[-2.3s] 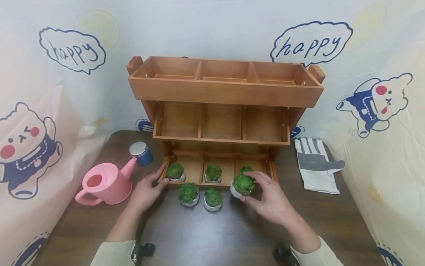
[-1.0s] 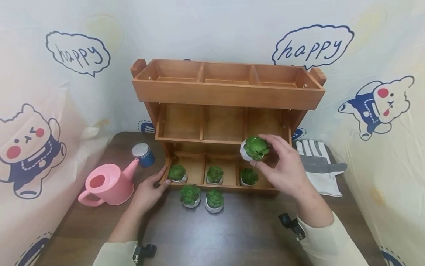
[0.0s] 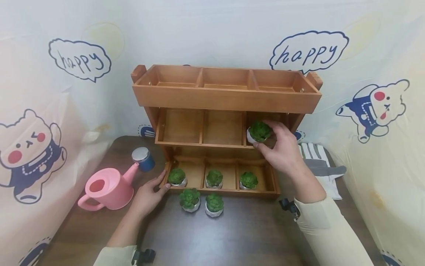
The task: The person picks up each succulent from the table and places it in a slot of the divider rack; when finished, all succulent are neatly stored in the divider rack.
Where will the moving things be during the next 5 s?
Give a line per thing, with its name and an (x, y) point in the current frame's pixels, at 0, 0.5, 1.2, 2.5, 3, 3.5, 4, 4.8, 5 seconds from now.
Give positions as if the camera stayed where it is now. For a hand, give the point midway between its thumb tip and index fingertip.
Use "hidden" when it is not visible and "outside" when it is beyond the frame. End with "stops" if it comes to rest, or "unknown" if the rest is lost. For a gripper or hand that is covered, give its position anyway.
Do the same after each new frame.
right hand: (254, 133) (252, 136) (254, 137) (252, 153) (243, 164) (228, 179) (216, 195) (208, 204) (206, 206)

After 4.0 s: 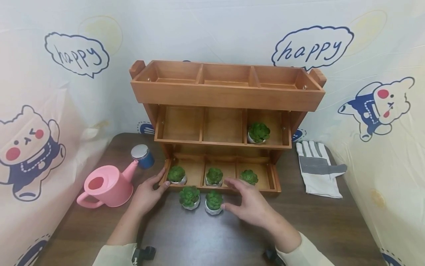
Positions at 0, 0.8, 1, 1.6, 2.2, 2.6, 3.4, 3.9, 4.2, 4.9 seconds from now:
green succulent in white pot: (214, 202) (214, 202) (214, 202) (215, 204) (217, 194) (217, 185) (215, 168) (216, 156) (215, 147) (215, 131)
right hand: (216, 194) (208, 202) (206, 204) (207, 204) (209, 194) (210, 186) (208, 170) (208, 158) (209, 149) (209, 132)

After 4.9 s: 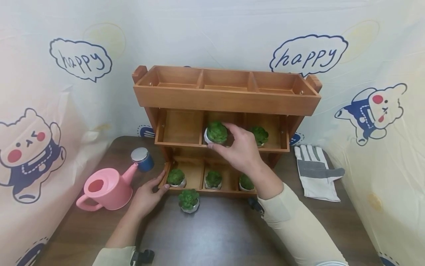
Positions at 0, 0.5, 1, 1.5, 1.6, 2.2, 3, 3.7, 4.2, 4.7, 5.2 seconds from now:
right hand: (209, 135) (206, 134) (208, 136) (212, 138) (213, 139) (209, 154) (193, 181) (187, 198) (184, 202) (179, 206) (178, 206)

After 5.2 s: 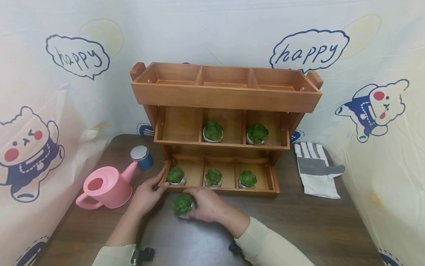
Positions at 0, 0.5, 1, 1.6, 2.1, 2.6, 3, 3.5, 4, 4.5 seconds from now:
green succulent in white pot: (185, 205) (184, 199) (183, 192) (172, 176) (166, 161) (163, 145) (163, 133) (165, 128) (167, 130) (169, 131)
right hand: (178, 204) (179, 198) (177, 191) (168, 174) (163, 160) (160, 144) (161, 133) (163, 127) (166, 131) (172, 138)

